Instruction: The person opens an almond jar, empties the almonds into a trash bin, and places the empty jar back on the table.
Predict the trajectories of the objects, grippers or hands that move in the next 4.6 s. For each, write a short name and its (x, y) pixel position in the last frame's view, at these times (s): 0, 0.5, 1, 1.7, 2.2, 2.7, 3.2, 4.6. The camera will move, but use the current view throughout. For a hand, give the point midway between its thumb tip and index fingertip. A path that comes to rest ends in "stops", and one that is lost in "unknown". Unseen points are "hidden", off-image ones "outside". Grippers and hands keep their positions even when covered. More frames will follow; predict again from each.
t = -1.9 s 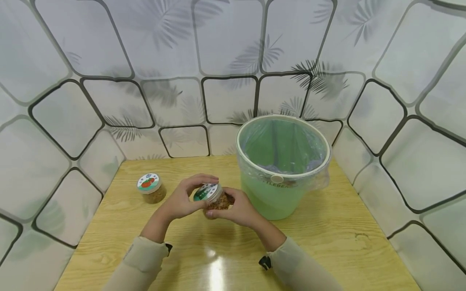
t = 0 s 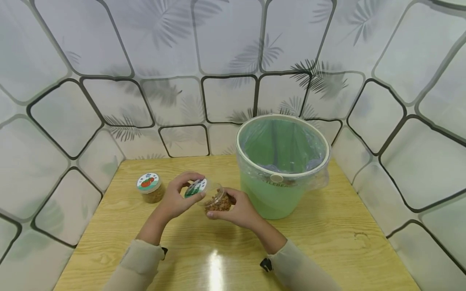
white lid with green tree print: (196, 188) (191, 187) (190, 187) (189, 194) (190, 198) (194, 201) (196, 203) (198, 208)
left hand: (205, 185) (199, 183) (198, 184) (196, 191) (199, 196) (200, 200) (202, 202) (208, 190)
right hand: (210, 203) (212, 203) (213, 203) (214, 203) (214, 202) (216, 202) (217, 202) (221, 202)

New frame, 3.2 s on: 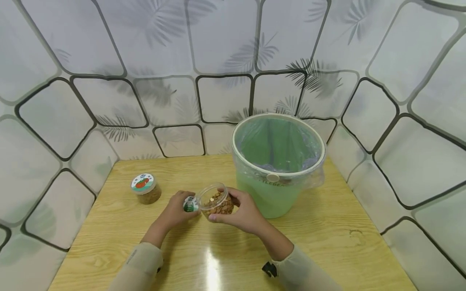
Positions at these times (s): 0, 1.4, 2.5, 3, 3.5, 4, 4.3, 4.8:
clear plastic jar: (216, 201) (221, 202) (223, 205) (225, 207) (229, 207) (232, 207) (235, 206) (245, 201)
almonds: (219, 205) (223, 205) (225, 207) (227, 208) (231, 208) (233, 208) (237, 207) (247, 201)
left hand: (198, 202) (204, 191) (226, 150) (239, 146) (249, 143) (261, 146) stops
right hand: (213, 202) (217, 202) (221, 205) (223, 205) (227, 206) (230, 206) (233, 205) (243, 200)

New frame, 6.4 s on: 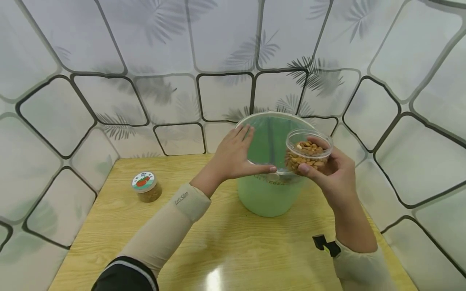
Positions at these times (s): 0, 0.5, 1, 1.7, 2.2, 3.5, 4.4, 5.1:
clear plastic jar: (308, 153) (318, 142) (320, 135) (322, 133) (319, 132) (317, 130) stops
almonds: (307, 156) (318, 145) (320, 139) (323, 136) (321, 135) (319, 134) stops
right hand: (303, 152) (314, 140) (317, 134) (318, 131) (313, 131) stops

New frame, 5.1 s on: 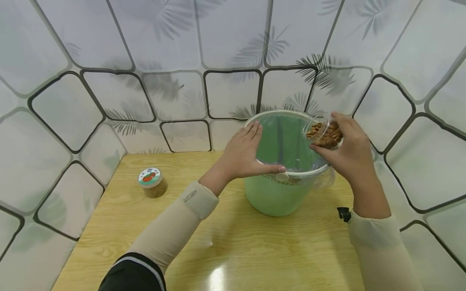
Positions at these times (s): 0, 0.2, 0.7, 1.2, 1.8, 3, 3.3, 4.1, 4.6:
right hand: (320, 130) (319, 131) (318, 131) (319, 130) (322, 127) (325, 122) stops

